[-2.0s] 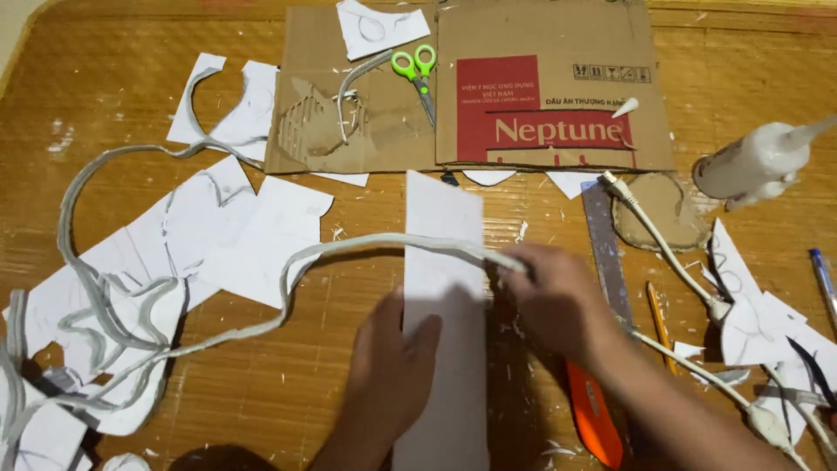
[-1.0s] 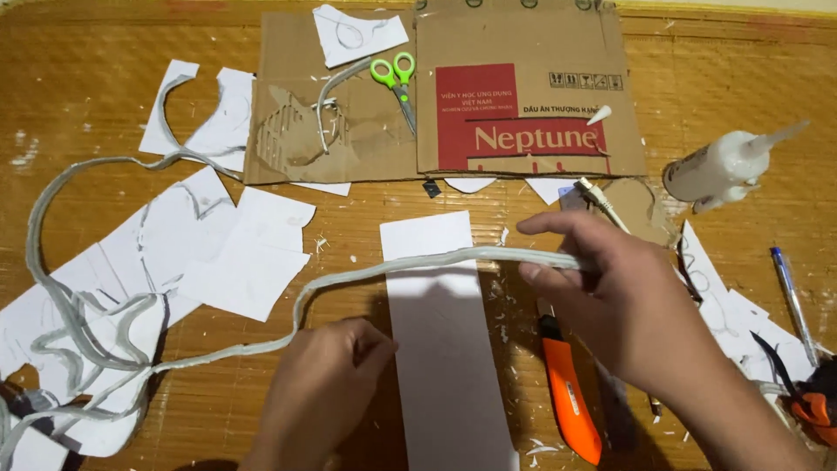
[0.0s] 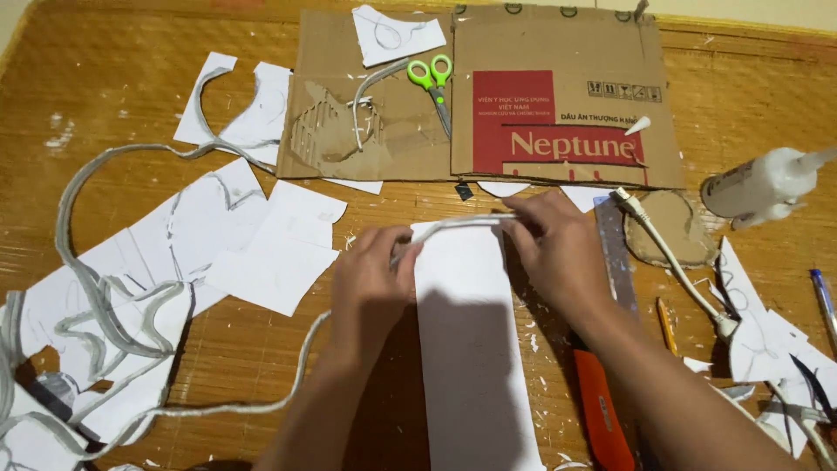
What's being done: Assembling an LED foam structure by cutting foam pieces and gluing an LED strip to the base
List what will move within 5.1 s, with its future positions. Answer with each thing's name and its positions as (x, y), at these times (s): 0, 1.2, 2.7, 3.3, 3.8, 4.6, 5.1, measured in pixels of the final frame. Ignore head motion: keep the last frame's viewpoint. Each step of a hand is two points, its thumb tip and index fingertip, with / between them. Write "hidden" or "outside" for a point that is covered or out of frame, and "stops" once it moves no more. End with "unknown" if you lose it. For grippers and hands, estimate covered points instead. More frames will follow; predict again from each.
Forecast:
flexible white LED strip: (416, 238) (412, 239) (423, 239) (412, 243) (415, 244) (442, 218) (460, 216)
left hand: (418, 246)/(410, 239) (410, 245)/(408, 238) (424, 253)/(415, 257) (424, 254)/(411, 232) (420, 252)/(414, 236) (437, 226)/(446, 218) (456, 221)/(459, 216)
right hand: (507, 229)/(505, 208) (540, 200)/(529, 194) (509, 217)/(507, 213) (515, 232)/(506, 214) (511, 235)/(508, 223) (517, 217)/(517, 208) (511, 220)/(520, 211)

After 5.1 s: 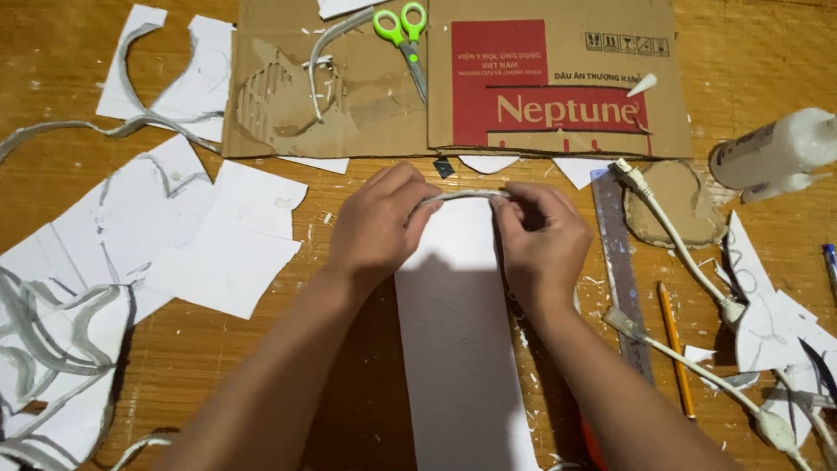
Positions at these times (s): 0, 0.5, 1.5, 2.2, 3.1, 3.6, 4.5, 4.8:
flexible white LED strip: (438, 199) (451, 191) (537, 318) (496, 320) (465, 267) (497, 294) (424, 225) (410, 219)
left hand: (433, 205)/(437, 199) (439, 197)/(441, 203) (510, 385)/(515, 358) (533, 354)/(489, 261) (504, 311)/(448, 249) (465, 320)/(475, 299) (389, 254)/(421, 259) (382, 248)/(392, 239)
right hand: (496, 202)/(506, 191) (488, 211)/(495, 210) (543, 273)/(527, 217) (512, 292)/(475, 315) (485, 288)/(464, 270) (513, 313)/(489, 248) (549, 232)/(561, 220) (546, 241)/(540, 204)

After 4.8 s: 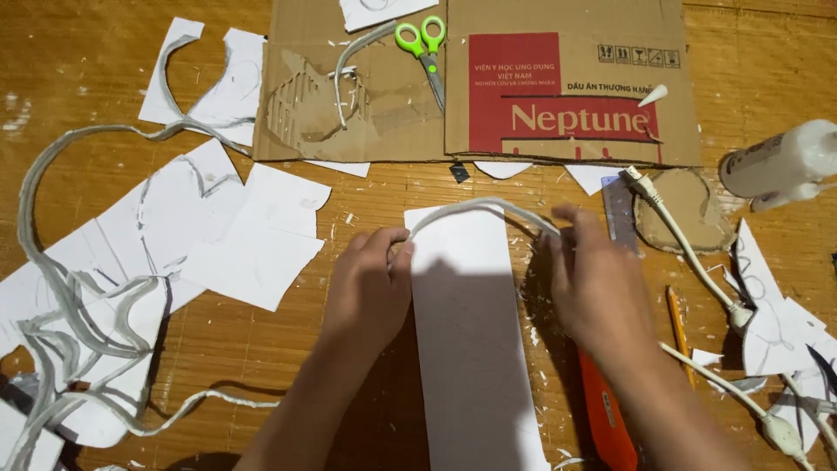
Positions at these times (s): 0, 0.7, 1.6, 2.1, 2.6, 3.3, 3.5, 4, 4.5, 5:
flexible white LED strip: (429, 220) (423, 225) (412, 230) (423, 223) (425, 218) (429, 213) (429, 214) (427, 212) (425, 213) (441, 217)
left hand: (402, 246)/(411, 238) (410, 269)/(407, 236) (416, 263)/(401, 214) (418, 279)/(414, 223) (414, 273)/(414, 221) (417, 270)/(421, 211) (419, 272)/(419, 210) (419, 273)/(420, 210) stops
right hand: (558, 243)/(553, 208) (514, 229)/(513, 214) (512, 234)/(510, 223) (517, 230)/(512, 217) (509, 227)/(515, 218) (508, 226)/(507, 223) (509, 225)/(507, 223) (510, 222)/(514, 230) (492, 240)/(505, 253) (484, 228)/(510, 246)

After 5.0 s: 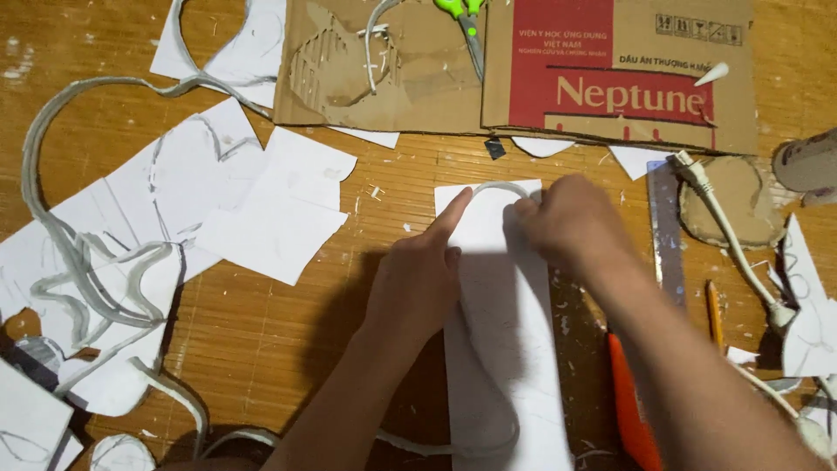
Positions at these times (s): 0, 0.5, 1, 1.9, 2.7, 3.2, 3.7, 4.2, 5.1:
flexible white LED strip: (473, 194) (465, 195) (442, 208) (418, 200) (437, 222) stops
small super glue bottle: (821, 196) (821, 196) (821, 196) outside (590, 202) (589, 202) (593, 206) stops
left hand: (450, 252)/(459, 188) (451, 249)/(454, 191) (432, 250)/(436, 231) (416, 222)/(425, 214) (460, 241)/(429, 249) (463, 242)/(425, 248) (459, 241)/(430, 251) stops
right hand: (518, 208)/(542, 228) (514, 219)/(510, 247) (819, 248)/outside (823, 190)/(819, 200) (583, 225)/(571, 226) (589, 217)/(580, 204) (591, 216)/(583, 214) (598, 211)/(593, 225) (599, 213)/(593, 228)

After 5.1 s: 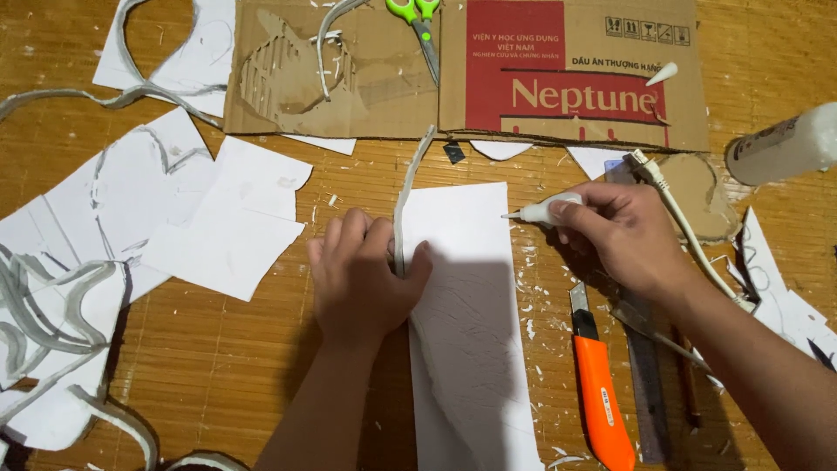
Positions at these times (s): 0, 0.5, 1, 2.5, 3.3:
small super glue bottle: (548, 209) (547, 209) (548, 210) (793, 192) (788, 200)
right hand: (557, 212)/(552, 228) (554, 212)/(551, 230) (556, 207)/(556, 229) (775, 195)/(820, 199) (759, 205)/(809, 190)

